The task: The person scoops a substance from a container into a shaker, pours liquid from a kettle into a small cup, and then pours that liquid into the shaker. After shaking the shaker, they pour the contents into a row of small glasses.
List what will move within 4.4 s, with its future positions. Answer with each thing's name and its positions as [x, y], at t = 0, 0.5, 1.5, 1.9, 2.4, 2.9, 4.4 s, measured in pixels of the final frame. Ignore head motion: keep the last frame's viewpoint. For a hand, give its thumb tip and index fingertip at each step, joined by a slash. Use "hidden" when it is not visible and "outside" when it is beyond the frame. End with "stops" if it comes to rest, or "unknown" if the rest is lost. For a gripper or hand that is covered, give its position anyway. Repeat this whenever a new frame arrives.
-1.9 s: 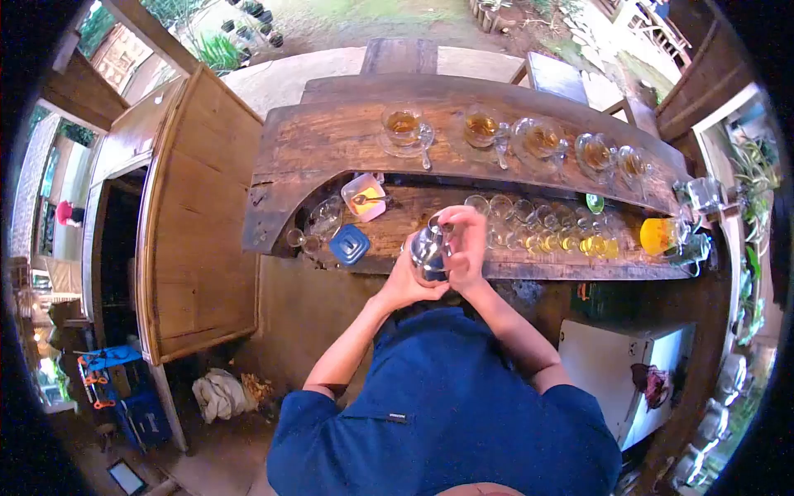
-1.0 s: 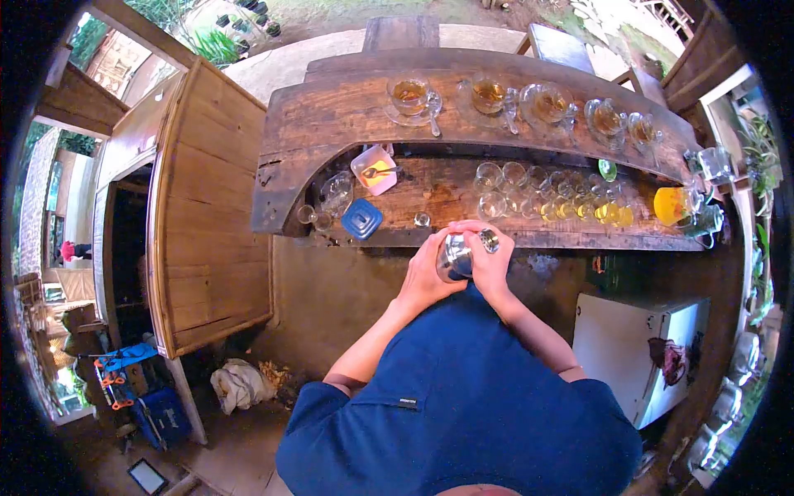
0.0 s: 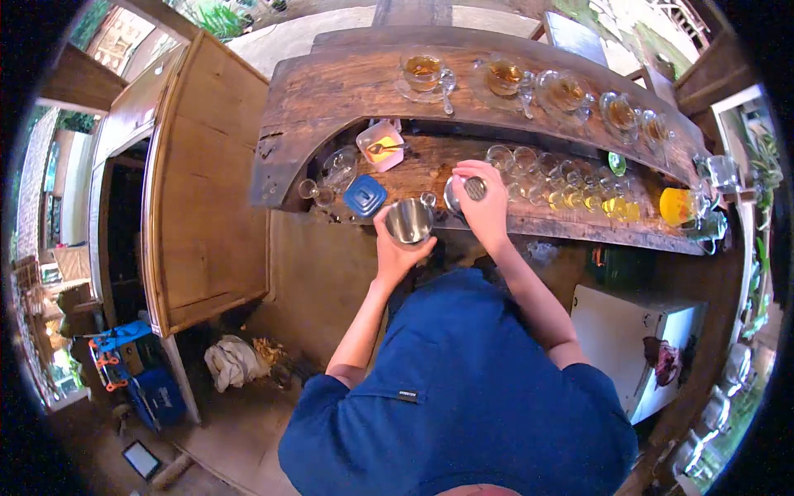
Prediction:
steel shaker cup: [409, 222] [399, 207] [402, 190] stops
steel shaker strainer lid: [470, 191] [443, 169] hidden hidden hidden hidden hidden
left hand: [434, 240]/[392, 206] [426, 219]/[379, 191] [382, 208]/[354, 184] [385, 169]/[342, 138] [394, 162]/[351, 125] [378, 167]/[348, 125] [371, 171]/[353, 129]
right hand: [458, 178]/[461, 173] [426, 165]/[437, 155] [395, 145]/[412, 143] [394, 144]/[400, 141] [392, 143]/[394, 136] [392, 143]/[388, 129] [404, 148]/[407, 139]

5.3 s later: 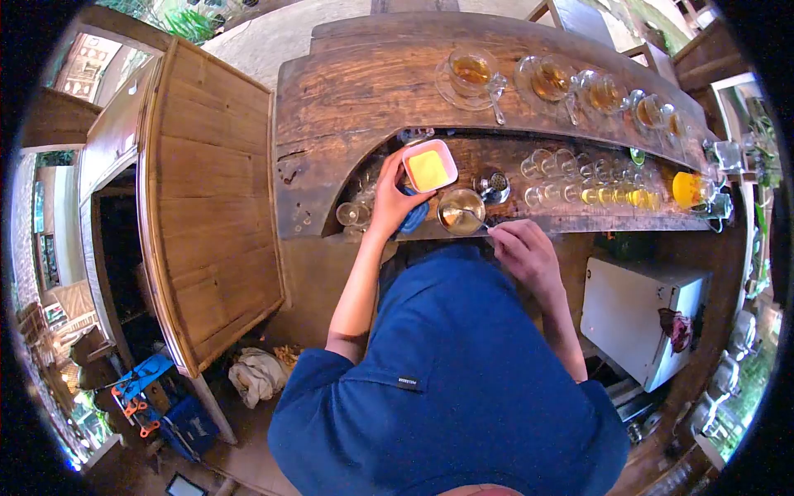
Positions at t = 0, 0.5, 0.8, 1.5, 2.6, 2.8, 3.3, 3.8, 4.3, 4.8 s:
metal spoon: [478, 222] [488, 164] [459, 163] [445, 154] [445, 163] [460, 169] [487, 213] [456, 153] [444, 163] hidden
left hand: [436, 193]/[412, 147] [432, 195]/[412, 152] [430, 190]/[412, 149] [428, 186]/[411, 144] [427, 194]/[408, 151] [427, 191]/[405, 151] [431, 188]/[408, 147] [439, 187]/[407, 144] [409, 182]/[408, 177] [347, 191]/[356, 212]
right hand: [501, 244]/[495, 232] [505, 174]/[505, 168] [474, 169]/[475, 160] [458, 157]/[457, 151] [469, 164]/[464, 158] [491, 171]/[485, 166] [515, 223]/[511, 214] [466, 162]/[463, 148] [557, 188]/[557, 181] [660, 216]/[637, 235]

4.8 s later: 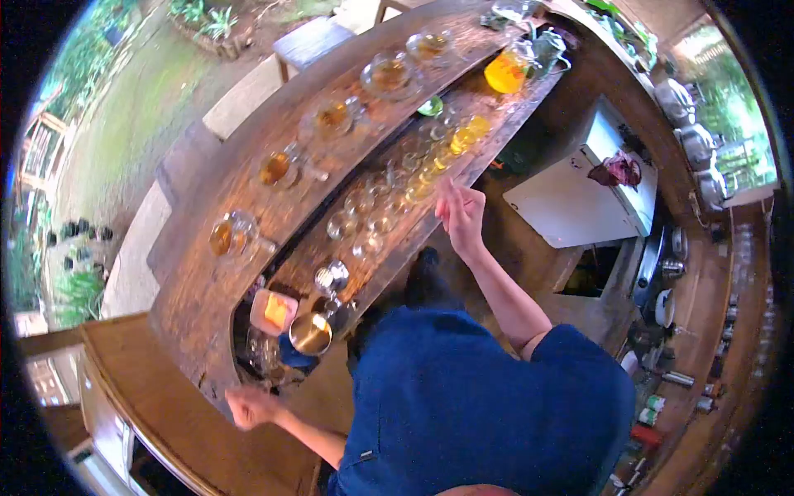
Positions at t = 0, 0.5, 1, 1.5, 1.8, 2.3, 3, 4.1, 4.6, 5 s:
green marbled enamel kettle: [546, 51] [546, 51] [546, 51] [546, 51] [546, 51] [548, 49] [546, 53] [594, 101] [551, 165] [517, 178]
left hand: [229, 394]/[250, 396] [432, 217]/[411, 219] [516, 127]/[508, 127] [518, 132]/[514, 133] [517, 130]/[513, 131] [519, 128]/[516, 128] [519, 143]/[517, 142] [391, 275]/[386, 281] [307, 381]/[300, 385] [270, 381]/[256, 381]
right hand: [440, 180]/[440, 217] [583, 80]/[568, 88] [575, 49]/[570, 58] [573, 52]/[566, 62] [574, 59]/[577, 65] [538, 46]/[566, 46] [544, 49]/[554, 46] [598, 99]/[602, 98] [566, 165]/[566, 155] [536, 185]/[534, 169]

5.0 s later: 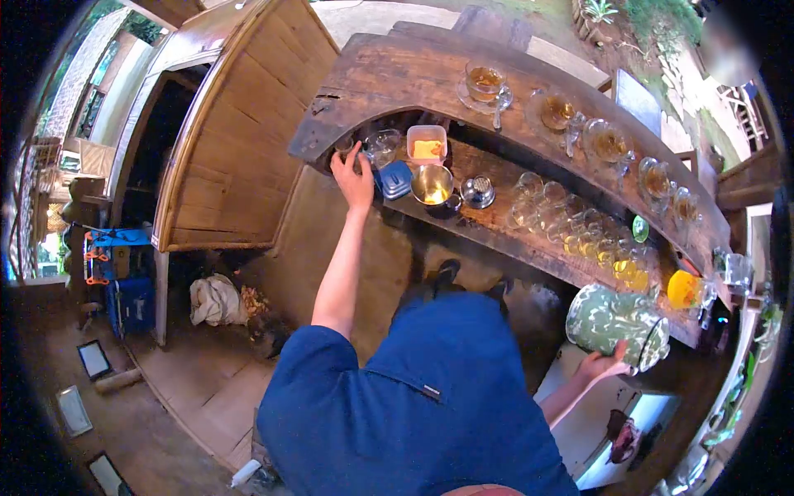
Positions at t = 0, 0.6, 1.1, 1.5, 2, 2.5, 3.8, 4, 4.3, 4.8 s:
green marbled enamel kettle: [617, 326] [597, 312] [534, 270] [519, 266] [523, 269] [528, 270] [535, 278] [535, 279] [537, 280] [528, 276]
clear measuring jigger cup: [347, 149] [400, 231] [446, 241] [450, 244] [453, 244] stops
left hand: [363, 159]/[359, 146] [410, 225]/[408, 215] [458, 252]/[456, 243] [453, 256]/[449, 239] stops
right hand: [622, 341]/[629, 337] [590, 323]/[624, 319] [505, 292]/[552, 256] [494, 293]/[543, 245] [497, 296]/[547, 251] [502, 296]/[552, 252] [505, 303]/[559, 259] [502, 305]/[559, 261] [505, 307]/[564, 263] [501, 302]/[555, 256]

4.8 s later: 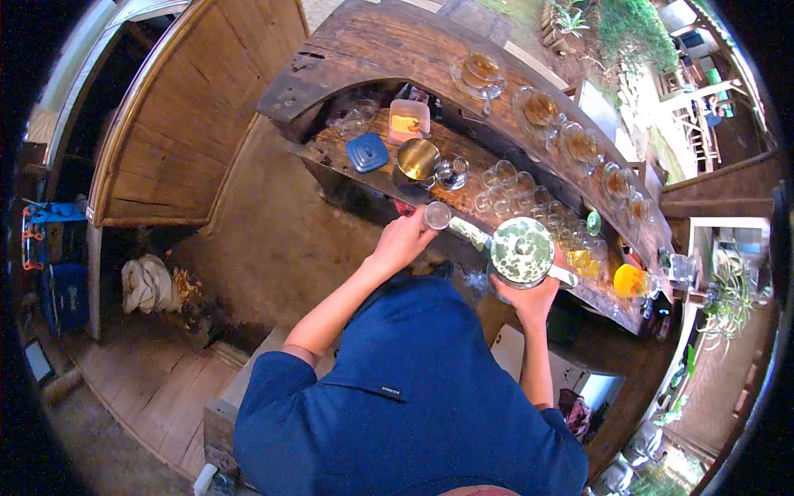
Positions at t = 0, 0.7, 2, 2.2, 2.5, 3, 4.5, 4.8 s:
green marbled enamel kettle: [521, 253] [524, 264] [523, 269] [512, 268] [506, 264] [508, 264] [521, 267] [522, 268]
left hand: [436, 231]/[429, 215] [451, 222]/[444, 208] [443, 238]/[439, 224] [426, 237]/[417, 223] [429, 235]/[419, 223] stops
right hand: [494, 277]/[546, 236] [507, 278]/[551, 256] [496, 286]/[540, 263] [485, 285]/[528, 259] [480, 283]/[528, 253] [482, 284]/[531, 254] [495, 287]/[549, 253] [496, 287]/[552, 253]

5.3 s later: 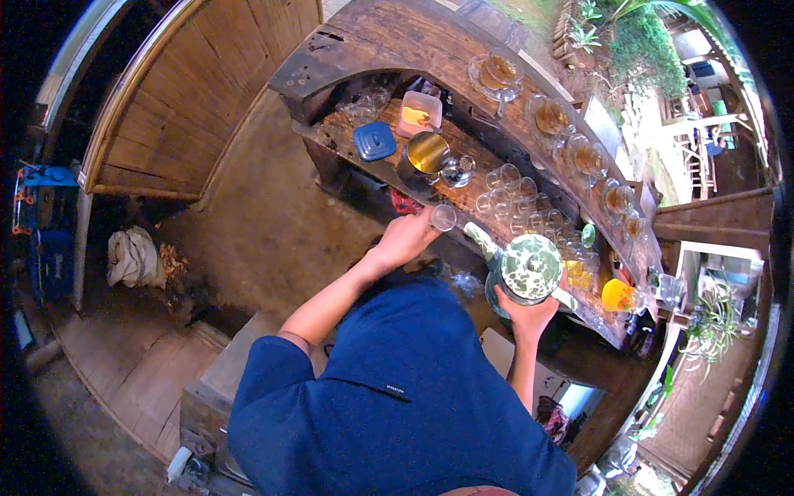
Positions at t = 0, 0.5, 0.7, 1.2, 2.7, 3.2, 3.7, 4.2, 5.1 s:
green marbled enamel kettle: [525, 272] [527, 272] [529, 272] [533, 273] [522, 267] [521, 269] [539, 282] [543, 287] [534, 295]
clear measuring jigger cup: [443, 218] [443, 217] [442, 217] [442, 217] [442, 216] [462, 207] [450, 172] [463, 144] [330, 103]
left hand: [439, 230]/[431, 215] [440, 230]/[430, 214] [439, 229]/[430, 213] [439, 227]/[429, 215] [438, 230]/[429, 216] [464, 224]/[458, 206] [464, 176]/[476, 193] [437, 133]/[453, 130] [350, 110]/[331, 106]
right hand: [498, 289]/[553, 260] [499, 290]/[553, 262] [500, 290]/[552, 263] [502, 290]/[559, 262] [493, 286]/[552, 257] [503, 279]/[545, 265] [524, 288]/[566, 280] [533, 293]/[572, 288] [521, 302]/[552, 299]

